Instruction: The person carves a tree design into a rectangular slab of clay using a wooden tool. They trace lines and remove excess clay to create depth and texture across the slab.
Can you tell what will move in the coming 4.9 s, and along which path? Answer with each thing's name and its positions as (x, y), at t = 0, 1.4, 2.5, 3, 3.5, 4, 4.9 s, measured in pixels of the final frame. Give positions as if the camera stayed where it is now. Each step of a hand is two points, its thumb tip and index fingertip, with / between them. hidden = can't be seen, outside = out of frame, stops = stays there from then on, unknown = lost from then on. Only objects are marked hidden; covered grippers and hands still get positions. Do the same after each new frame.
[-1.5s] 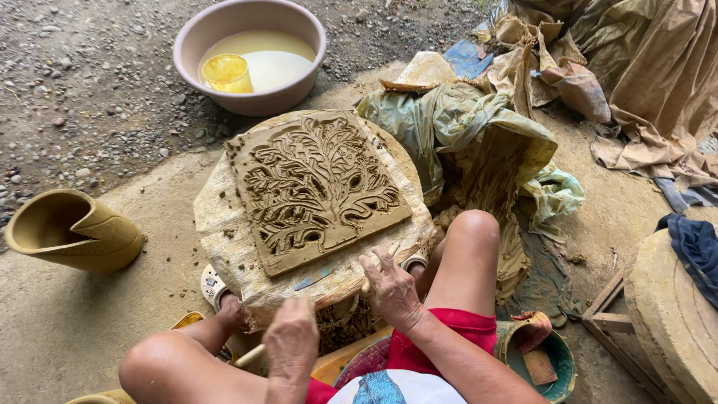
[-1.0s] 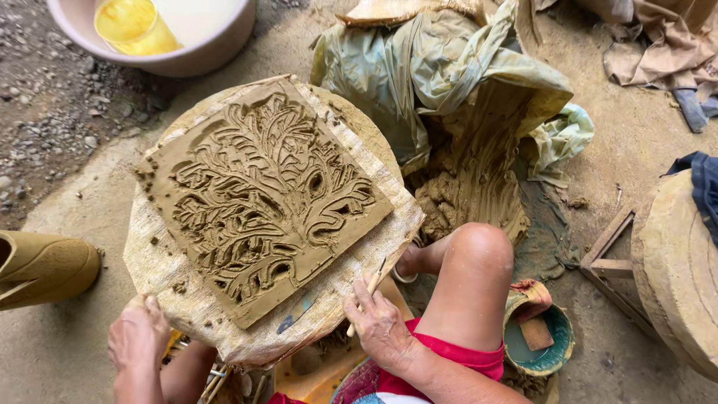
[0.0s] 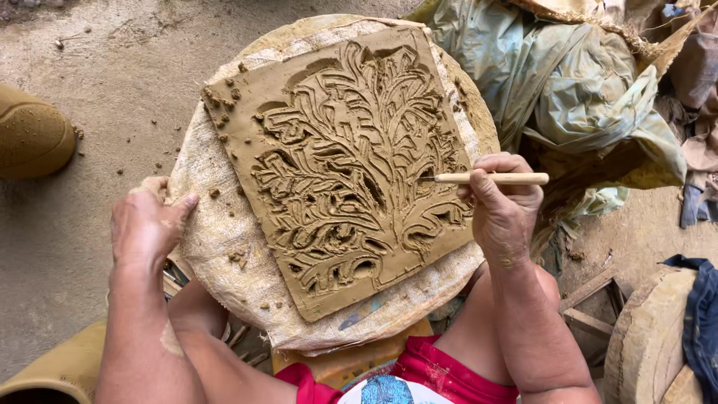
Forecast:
carved clay slab: (342, 174) (360, 167) (374, 176) stops
round turntable covered with sackcloth: (334, 185) (353, 178) (360, 191) (358, 192) (360, 192) (359, 191) (348, 188)
wooden carving tool with metal tip: (485, 178) (443, 183) (389, 300) (383, 298) (381, 296) (382, 291) (456, 233)
left hand: (195, 205)/(173, 191) (219, 193)/(217, 188) (216, 218)/(204, 195) (217, 217)/(211, 206) (218, 216)/(210, 205) (215, 211)/(203, 190) (194, 179)/(179, 161)
right hand: (476, 176)/(481, 172) (424, 187)/(428, 179) (396, 294)/(369, 253) (390, 290)/(363, 249) (391, 290)/(366, 253) (380, 286)/(372, 253) (460, 240)/(432, 221)

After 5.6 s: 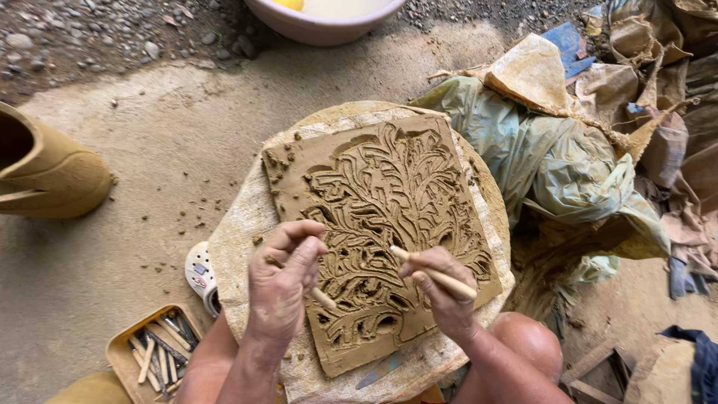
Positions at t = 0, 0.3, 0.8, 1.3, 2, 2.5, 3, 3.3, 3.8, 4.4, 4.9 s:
wooden carving tool with metal tip: (432, 273) (413, 330) (405, 326) (414, 324) (409, 325) (408, 329) (399, 329) (397, 331) (394, 329) stops
wooden modeling stick: (312, 291) (178, 362) (168, 354) hidden hidden (170, 356) (166, 358) (166, 357) (166, 355) (170, 358) (172, 359)
left hand: (315, 240)/(321, 230) (263, 276)/(239, 283) (256, 285)/(232, 284) (255, 287)/(224, 306) (252, 288)/(223, 294) (252, 289)/(227, 296) (258, 289)/(231, 295) (250, 296)/(230, 297) (249, 299)/(233, 301) (249, 301)/(230, 284) (266, 288)/(237, 283)
right hand: (412, 274)/(410, 264) (390, 322)/(392, 323) (384, 321)/(391, 319) (388, 309)/(396, 316) (388, 323)/(390, 315) (388, 326)/(385, 316) (382, 326)/(379, 318) (378, 325)/(374, 312) (373, 323)/(372, 313) (374, 320)/(371, 309) (373, 315)/(374, 308)

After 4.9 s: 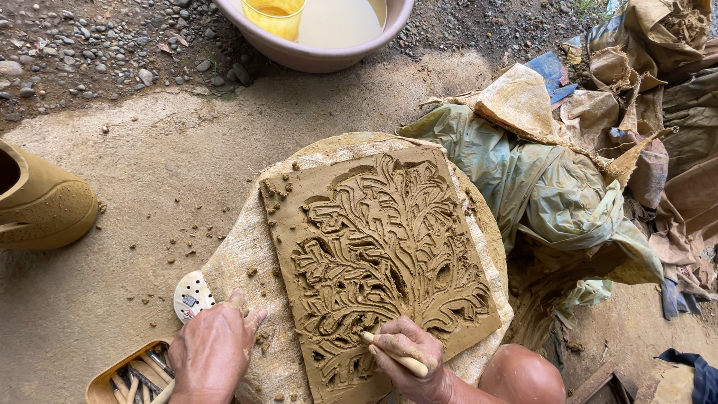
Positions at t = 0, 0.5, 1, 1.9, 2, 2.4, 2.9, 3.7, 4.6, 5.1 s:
wooden carving tool with metal tip: (394, 353) (394, 342) (410, 333) (420, 355) (442, 343) (401, 343) (392, 348) (403, 315) (402, 326) (403, 315)
wooden modeling stick: (165, 393) (165, 393) (189, 375) (234, 343) (239, 339) (260, 321) (263, 318) (265, 317) (200, 351) (203, 350)
left hand: (263, 315)/(234, 310) (255, 323)/(234, 319) (311, 301)/(307, 294) (347, 320)/(349, 317) (322, 305)/(322, 303) (282, 297)/(271, 280) (286, 296)/(275, 276) (286, 300)/(275, 277) (282, 298)/(274, 278) (292, 300)/(282, 279)
right hand: (372, 344)/(373, 337) (370, 338)/(373, 339) (385, 332)/(390, 332) (415, 368)/(412, 360) (427, 352)/(422, 346) (378, 340)/(381, 342) (373, 340)/(371, 340) (392, 307)/(395, 314) (405, 333)/(405, 331) (394, 327)/(372, 318)

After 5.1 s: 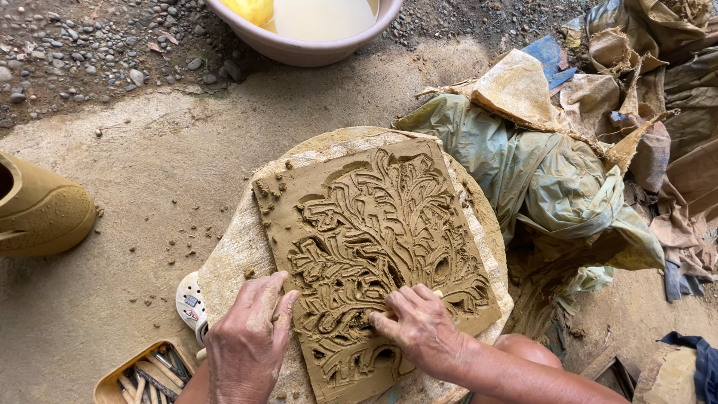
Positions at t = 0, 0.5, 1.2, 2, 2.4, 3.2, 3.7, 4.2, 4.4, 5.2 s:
wooden carving tool with metal tip: (404, 309) (404, 311) (399, 312) (402, 305) (417, 297) (438, 309) (437, 315) (417, 333) (412, 318) (387, 321)
wooden modeling stick: (204, 352) (202, 357) (198, 359) (154, 383) (127, 398) (253, 368) (267, 362) (220, 372) hidden hidden
left hand: (291, 299)/(280, 278) (290, 301)/(279, 281) (286, 302)/(274, 282) (350, 323)/(349, 304) (207, 269)/(161, 260) (344, 335)/(314, 258) (362, 338)/(327, 257) (301, 294)/(283, 269) (296, 297)/(284, 275) (303, 296)/(288, 275)
right hand: (396, 320)/(373, 312) (391, 326)/(378, 319) (392, 322)/(385, 321) (386, 318)/(379, 307) (419, 304)/(408, 291) (416, 308)/(410, 295) (411, 314)/(409, 299) (396, 331)/(393, 323) (392, 319)/(388, 316) (365, 321)/(370, 322)

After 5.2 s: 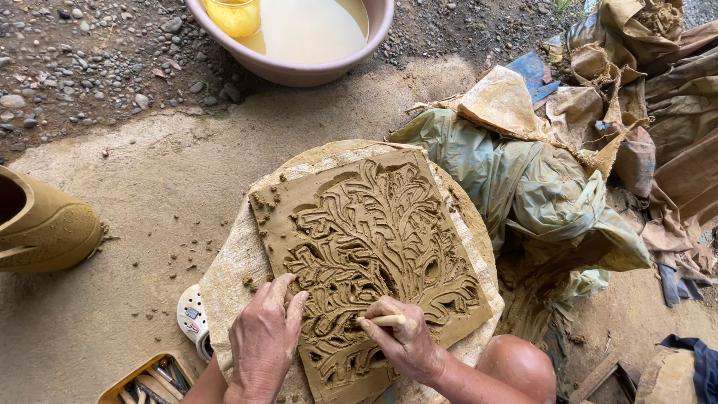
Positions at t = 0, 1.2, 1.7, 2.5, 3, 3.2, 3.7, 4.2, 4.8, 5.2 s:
wooden carving tool with metal tip: (383, 321) (395, 326) (414, 318) (417, 311) (421, 320) (420, 323) (411, 305) (409, 324) (405, 321) (400, 317)
wooden modeling stick: hidden (268, 330) hidden hidden (211, 359) (195, 372) (167, 371) (171, 374) stops
left hand: (302, 299)/(288, 279) (351, 318)/(352, 302) (254, 293)/(242, 272) (271, 295)/(264, 287) (290, 301)/(279, 306) (270, 293)/(254, 289) (239, 302)/(221, 301) (358, 313)/(364, 297) (238, 300)/(230, 312) (242, 313)/(235, 322)
right hand: (362, 321)/(366, 322) (375, 330)/(375, 317) (409, 316)/(407, 313) (411, 312)/(406, 310) (408, 316)/(404, 318) (403, 320)/(397, 320) (394, 309)/(397, 308) (390, 334)/(391, 323) (387, 321)/(397, 329) (382, 314)/(395, 317)

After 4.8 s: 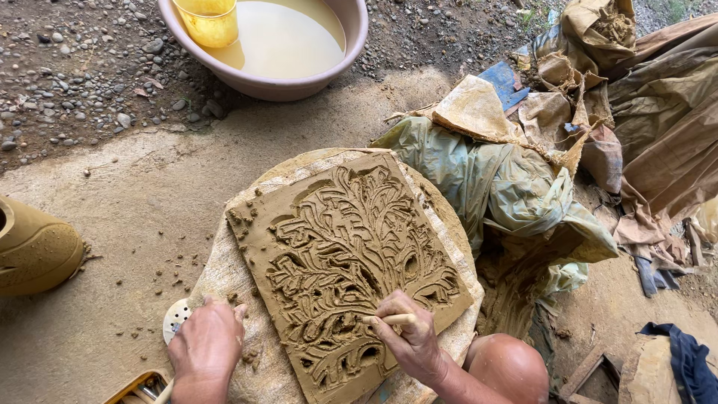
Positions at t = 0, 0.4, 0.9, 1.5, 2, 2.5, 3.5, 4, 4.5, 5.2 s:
wooden carving tool with metal tip: (389, 320) (385, 317) (379, 318) (381, 321) (383, 320) (379, 323) (389, 325) (395, 321) (378, 318) (464, 275)
wooden modeling stick: (165, 393) (163, 393) (158, 395) outside outside outside (167, 377) (175, 359) outside hidden
left hand: (226, 311)/(218, 324) (231, 324)/(224, 333) (233, 325)/(224, 336) (247, 335)/(230, 353) (254, 336)/(231, 355) (247, 334)/(229, 352) (341, 319)/(339, 305) (260, 292)/(247, 306) (224, 329)/(228, 342) (229, 323)/(190, 308)
right hand: (372, 321)/(382, 328) (367, 315)/(379, 316) (360, 317)/(373, 322) (365, 318)/(376, 325) (365, 319)/(372, 326) (361, 322)/(368, 330) (372, 339)/(374, 324) (380, 323)/(383, 325) (360, 316)/(372, 322) (458, 281)/(456, 268)

